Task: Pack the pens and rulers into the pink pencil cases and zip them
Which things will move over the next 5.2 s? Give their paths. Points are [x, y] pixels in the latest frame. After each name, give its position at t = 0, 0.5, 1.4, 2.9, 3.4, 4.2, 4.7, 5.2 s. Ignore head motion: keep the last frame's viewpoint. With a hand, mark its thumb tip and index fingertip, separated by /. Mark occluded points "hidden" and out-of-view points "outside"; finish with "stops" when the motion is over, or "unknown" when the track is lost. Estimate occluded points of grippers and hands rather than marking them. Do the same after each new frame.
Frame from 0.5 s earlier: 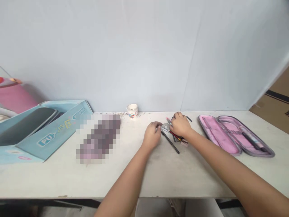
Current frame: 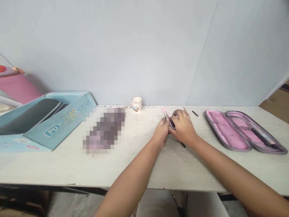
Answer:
pink mechanical pencil: [168, 118] [195, 114] [183, 119] [199, 131] [199, 131] [198, 130] [197, 129] [201, 115]
small black lead tube: [195, 113] [195, 113] [195, 113] [195, 111] [187, 116] [184, 124] [179, 117] [182, 120]
left hand: [170, 117]/[173, 119] [183, 121]/[184, 127] [172, 118]/[170, 117] [177, 122]/[172, 121] [182, 123]/[180, 119] [186, 131]/[187, 128] [182, 125]/[179, 122] [181, 126]/[182, 123]
right hand: [170, 124]/[171, 121] [198, 111]/[197, 108] [185, 121]/[184, 118] [197, 113]/[198, 112] [192, 120]/[189, 118] [181, 127]/[182, 117] [201, 134]/[200, 130] [209, 114]/[203, 114]

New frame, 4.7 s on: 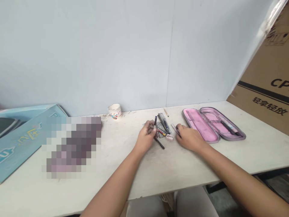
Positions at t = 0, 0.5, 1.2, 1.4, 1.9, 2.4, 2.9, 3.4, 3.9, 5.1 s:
pink mechanical pencil: [176, 130] [175, 117] [166, 128] [165, 129] [166, 128] [166, 129] [166, 129] [167, 129] [161, 123] [173, 125]
small black lead tube: [155, 121] [160, 123] [149, 127] [149, 127] [148, 128] [149, 127] [149, 127] hidden hidden hidden
left hand: [159, 129]/[156, 126] [158, 130]/[159, 127] [160, 133]/[161, 130] [159, 133]/[161, 130] [158, 133]/[161, 128] [158, 134]/[160, 128] [158, 134]/[160, 128] [156, 133]/[161, 127] [162, 125]/[165, 122] [172, 132]/[173, 137]
right hand: [179, 134]/[178, 131] [182, 115]/[177, 115] [175, 124]/[175, 128] [175, 125]/[176, 130] [175, 126]/[172, 124] [174, 126]/[173, 127] [174, 126]/[174, 129] [173, 126]/[180, 135] [171, 127]/[173, 133] [177, 124]/[173, 122]

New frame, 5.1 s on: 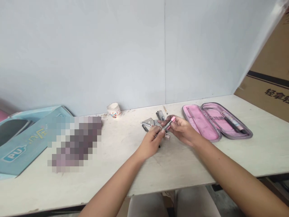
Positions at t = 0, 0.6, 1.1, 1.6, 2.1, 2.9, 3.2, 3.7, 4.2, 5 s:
pink mechanical pencil: [168, 125] [228, 97] [219, 119] [226, 124] stops
gray pen: [162, 118] [162, 118] [162, 118] [161, 118] [163, 118] [224, 118] hidden hidden hidden hidden
red pencil with yellow end: [159, 131] [159, 131] [159, 131] [159, 131] [159, 131] [159, 131] [159, 131] [156, 131] [154, 130] [179, 123]
left hand: [166, 132]/[168, 138] [226, 116]/[223, 113] [215, 127]/[212, 121] [160, 127]/[162, 122] [162, 129]/[165, 119] [220, 130]/[230, 121] [197, 128]/[203, 117] [149, 134]/[154, 124] [146, 131]/[149, 126] [168, 140]/[162, 133]
right hand: [170, 124]/[168, 122] [225, 102]/[222, 103] [217, 114]/[220, 114] [166, 121]/[168, 120] [167, 122]/[170, 120] [227, 121]/[229, 119] [201, 120]/[202, 117] [156, 128]/[159, 125] [156, 130]/[159, 126] [182, 125]/[178, 122]

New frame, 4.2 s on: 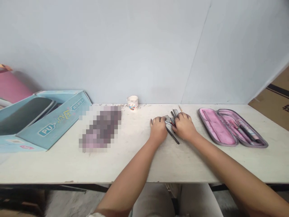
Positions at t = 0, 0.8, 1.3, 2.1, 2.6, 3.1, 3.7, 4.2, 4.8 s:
red pencil with yellow end: [173, 125] [200, 121] [197, 126] [185, 122] [188, 128] [184, 125] [182, 126] [184, 124] [186, 127]
small pink and white pencil sharpener: hidden [182, 132] [176, 122] [174, 122] [179, 127] [175, 125] stops
left hand: [164, 124]/[166, 120] [186, 136]/[181, 128] [180, 125]/[175, 122] [177, 124]/[178, 119] [181, 129]/[184, 126] [179, 127]/[179, 125] stops
right hand: [173, 125]/[175, 121] [202, 123]/[197, 121] [198, 128]/[194, 126] [187, 123]/[183, 122] [187, 127]/[187, 134] [186, 127]/[184, 129] [185, 128]/[182, 128] [187, 127]/[184, 124] [188, 123]/[185, 128]

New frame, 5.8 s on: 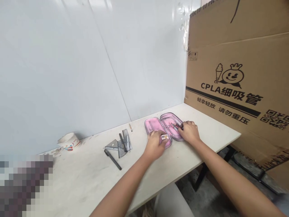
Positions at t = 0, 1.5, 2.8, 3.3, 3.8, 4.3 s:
red pencil with yellow end: [178, 127] hidden hidden hidden hidden [182, 135]
small pink and white pencil sharpener: [165, 137] [32, 159] [56, 160] [53, 159] [40, 163] [85, 139]
patterned paper cup: [69, 142] [64, 165] [62, 168] [65, 166] [72, 150] [71, 145]
left hand: [167, 139]/[167, 137] [23, 167]/[31, 159] [44, 166]/[53, 159] [46, 167]/[52, 161] [31, 168]/[39, 161] [80, 143]/[86, 136]
right hand: [180, 128]/[182, 127] [64, 168]/[70, 165] [61, 163]/[67, 158] [63, 167]/[70, 164] [64, 152]/[72, 150] [86, 144]/[86, 139]

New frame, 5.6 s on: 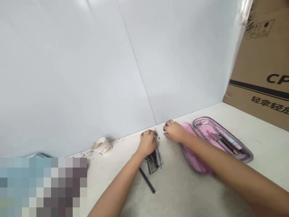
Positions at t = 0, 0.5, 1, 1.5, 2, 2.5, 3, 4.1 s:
short cream pencil: [157, 133] [150, 134] [210, 126] hidden hidden hidden hidden hidden
slim black pen: [151, 152] [151, 152] [151, 152] [151, 152] [151, 152] [141, 153] [157, 160] [158, 159]
left hand: [155, 137]/[157, 136] [152, 145]/[155, 145] [216, 138]/[215, 139] [227, 153]/[221, 143] [165, 159]/[167, 154] [137, 158]/[142, 157] [156, 160]/[160, 167] [153, 169]/[155, 167]
right hand: [164, 133]/[165, 131] [155, 138]/[157, 135] [216, 137]/[216, 134] [228, 140]/[229, 138] [171, 156]/[174, 153] [147, 165]/[150, 164] [157, 152]/[155, 143] [163, 159]/[163, 160]

